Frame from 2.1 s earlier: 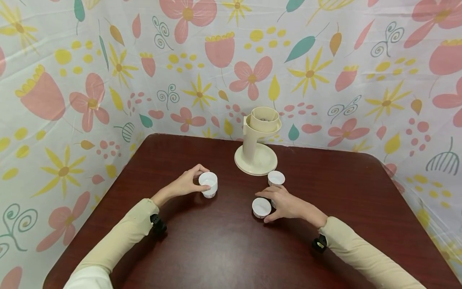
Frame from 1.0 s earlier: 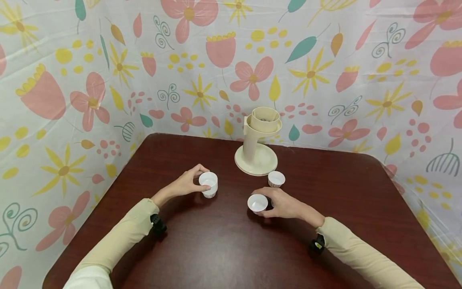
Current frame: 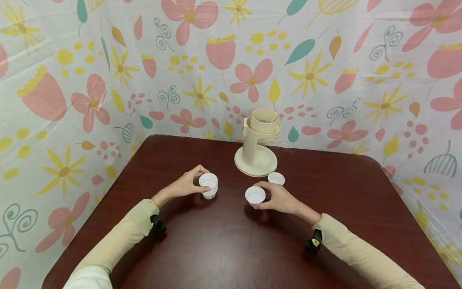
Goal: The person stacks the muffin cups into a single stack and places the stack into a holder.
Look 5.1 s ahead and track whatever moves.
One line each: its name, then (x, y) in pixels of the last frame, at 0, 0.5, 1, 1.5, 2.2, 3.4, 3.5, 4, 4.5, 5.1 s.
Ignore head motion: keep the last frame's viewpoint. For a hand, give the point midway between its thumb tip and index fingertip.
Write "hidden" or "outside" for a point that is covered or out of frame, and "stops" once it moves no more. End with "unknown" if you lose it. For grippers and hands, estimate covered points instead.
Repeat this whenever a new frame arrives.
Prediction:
white muffin cup: (255, 196) (251, 193) (245, 192) (240, 188) (235, 184) (227, 177) (226, 177) (222, 174) (217, 176) (209, 176)
right hand: (259, 199) (255, 195) (249, 192) (245, 189) (241, 184) (233, 177) (232, 176) (229, 174) (223, 175) (217, 176)

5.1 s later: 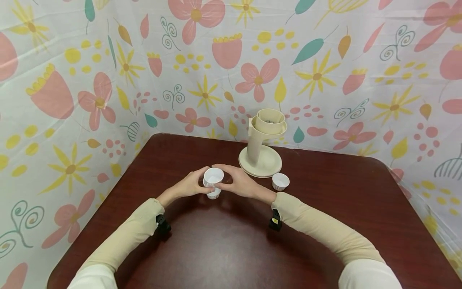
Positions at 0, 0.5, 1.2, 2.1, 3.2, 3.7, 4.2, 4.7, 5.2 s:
right hand: (221, 176) (219, 179) (222, 179) (227, 177) (253, 173) (260, 171) (268, 171) (279, 171) (287, 174)

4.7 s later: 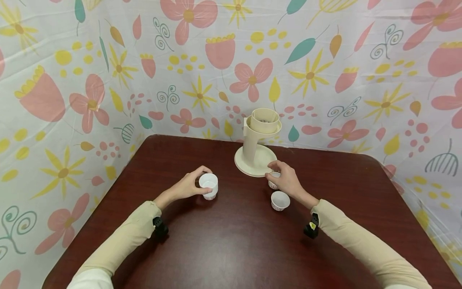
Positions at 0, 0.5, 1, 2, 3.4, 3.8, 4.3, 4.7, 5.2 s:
white muffin cup: (274, 180) (275, 180) (277, 179) (270, 174) (258, 174) (256, 176) (253, 177) (251, 175) (249, 175)
right hand: (275, 170) (282, 173) (284, 180) (278, 174) (264, 173) (262, 176) (258, 176) (255, 175) (254, 173)

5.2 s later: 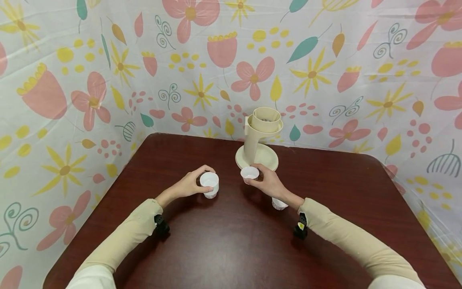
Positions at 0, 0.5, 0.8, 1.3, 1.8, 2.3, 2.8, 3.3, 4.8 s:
white muffin cup: (250, 174) (247, 173) (245, 174) (241, 174) (239, 173) (236, 172) (234, 173) (232, 173) (216, 173)
right hand: (255, 172) (252, 173) (250, 173) (246, 174) (244, 173) (242, 172) (239, 173) (237, 172) (222, 173)

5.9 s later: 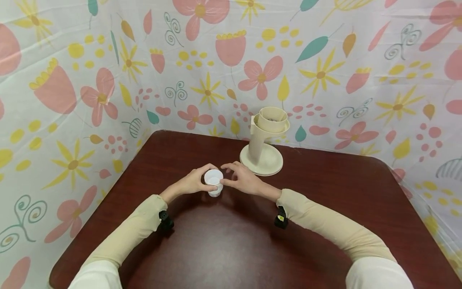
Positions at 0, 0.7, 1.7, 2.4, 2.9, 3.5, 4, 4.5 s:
white muffin cup: (284, 204) (284, 204) (284, 204) (287, 201) (279, 194) (268, 186) (259, 181) (249, 178)
right hand: (228, 175) (256, 175) (283, 188) (289, 199) (281, 192) (269, 184) (262, 179) (251, 177)

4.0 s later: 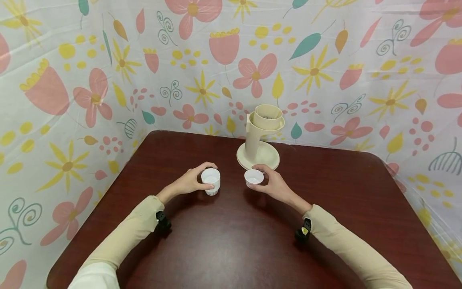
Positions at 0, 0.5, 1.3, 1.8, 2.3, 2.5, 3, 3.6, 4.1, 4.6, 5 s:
stack of white muffin cups: (211, 181) (211, 181) (211, 182) (210, 183) (210, 184) (210, 185) (210, 183) (210, 181) (211, 181) (219, 180) (228, 178)
white muffin cup: (254, 178) (244, 175) (227, 168) (218, 170) (211, 171) (210, 172) (210, 177) hidden hidden hidden hidden
left hand: (223, 178) (222, 178) (223, 178) (222, 177) (221, 175) (221, 176) (222, 178) (221, 178) (221, 178) (228, 176) (236, 175)
right hand: (258, 177) (247, 175) (232, 168) (223, 169) (218, 170) (217, 172) (218, 175) (222, 182) (222, 184) (229, 184) (238, 183)

